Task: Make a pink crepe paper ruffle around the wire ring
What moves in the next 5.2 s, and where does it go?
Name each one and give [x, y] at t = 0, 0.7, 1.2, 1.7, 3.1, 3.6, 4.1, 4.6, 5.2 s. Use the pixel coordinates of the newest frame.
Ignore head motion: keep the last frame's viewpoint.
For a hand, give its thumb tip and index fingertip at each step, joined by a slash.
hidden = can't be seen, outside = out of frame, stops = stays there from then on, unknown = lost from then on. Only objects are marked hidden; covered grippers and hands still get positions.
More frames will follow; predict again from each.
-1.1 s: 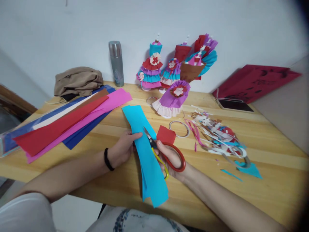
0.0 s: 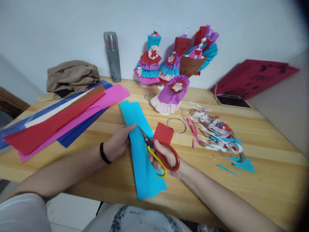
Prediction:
scissors with red and yellow handles: [157, 151] [156, 150] [154, 148] hidden [154, 147] [154, 147] [154, 146] stops
right hand: [154, 137]/[150, 157] [150, 138]/[149, 151] [150, 137]/[147, 148] unknown

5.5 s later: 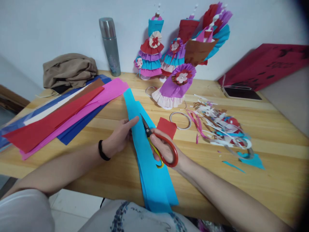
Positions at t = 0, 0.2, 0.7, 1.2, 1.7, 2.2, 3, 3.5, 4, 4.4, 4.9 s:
scissors with red and yellow handles: [156, 142] [156, 142] [156, 142] [160, 139] [160, 138] [159, 137] [161, 139] [164, 140] [169, 150] [182, 173] [182, 173]
wide turquoise crepe paper sheet: [145, 148] [145, 147] [143, 147] [145, 148] [147, 149] [147, 149] [143, 145] [132, 141] [135, 144] [138, 146] [140, 147]
left hand: [142, 117]/[145, 123] [142, 117]/[142, 123] [142, 118]/[141, 126] [145, 121]/[145, 125] [146, 122]/[147, 125] [143, 115]/[144, 120] [134, 108]/[134, 109] [118, 107]/[111, 110] unknown
right hand: [149, 133]/[151, 142] [150, 133]/[148, 141] [155, 132]/[145, 139] [154, 130]/[151, 138] [150, 133]/[154, 137] [147, 134]/[154, 136] [160, 135]/[154, 138] [161, 142]/[162, 137] [160, 146]/[160, 141] [137, 133]/[142, 114] [141, 124]/[137, 117]

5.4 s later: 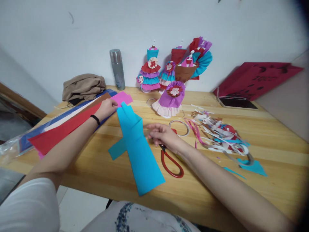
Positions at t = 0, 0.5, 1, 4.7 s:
wide turquoise crepe paper sheet: [139, 150] [137, 151] [140, 157] [152, 142]
left hand: [119, 108]/[118, 109] [120, 107]/[124, 104] [121, 106]/[121, 108] unknown
right hand: [148, 135]/[146, 129] [142, 153]/[134, 141] [133, 140]/[127, 143] [155, 110]/[154, 106]

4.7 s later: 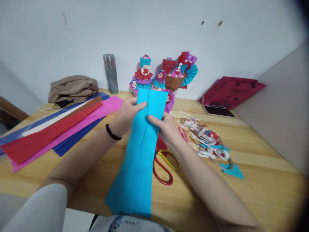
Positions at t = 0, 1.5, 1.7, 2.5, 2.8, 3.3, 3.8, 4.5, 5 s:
scissors with red and yellow handles: [163, 161] [186, 158] [173, 149] [156, 137] [157, 136] [158, 137] [157, 139] [156, 137] [154, 137]
wide turquoise crepe paper sheet: [142, 150] [138, 143] [138, 142] stops
right hand: [146, 117]/[146, 112] [189, 172]/[174, 147] [184, 156]/[156, 139] [168, 136]/[148, 137] [171, 133]/[149, 135] [173, 134]/[149, 135] [171, 137]/[151, 139] [171, 134]/[147, 137] [170, 134]/[146, 136]

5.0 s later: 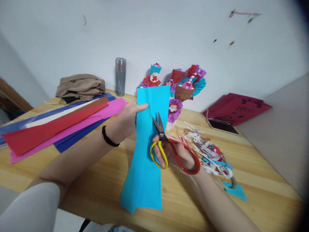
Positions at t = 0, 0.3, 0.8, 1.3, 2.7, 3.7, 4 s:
scissors with red and yellow handles: [168, 146] [165, 144] [164, 143] [164, 144] [169, 140] [173, 141] [173, 140]
wide turquoise crepe paper sheet: [146, 148] [145, 150] [146, 151] [148, 151] [152, 152] [154, 155] [154, 154]
left hand: [149, 104]/[159, 106] [154, 106]/[160, 119] [154, 106]/[158, 120] [155, 107]/[157, 119] [160, 113]/[159, 122] [168, 117]/[163, 130] [167, 117]/[162, 129]
right hand: [180, 144]/[153, 143] [175, 142]/[154, 141] [169, 140]/[153, 140] [167, 140]/[154, 140] [174, 137]/[158, 136] stops

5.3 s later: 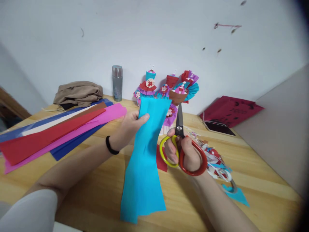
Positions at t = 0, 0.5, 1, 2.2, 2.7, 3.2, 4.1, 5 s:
scissors with red and yellow handles: [181, 143] [178, 144] [143, 173] [142, 185] stops
wide turquoise crepe paper sheet: [146, 156] [102, 135] [87, 128] [78, 136] [78, 136] [78, 136] [78, 136] [89, 125]
narrow turquoise crepe paper strip: hidden hidden hidden [144, 154] [149, 147] [152, 131] [120, 135] [113, 165]
right hand: [185, 136]/[169, 136] [178, 139]/[167, 140] [146, 177]/[140, 171] [135, 178]/[132, 153] [155, 150]/[143, 139] [166, 145]/[171, 146] [139, 177]/[145, 184] [113, 164]/[107, 155]

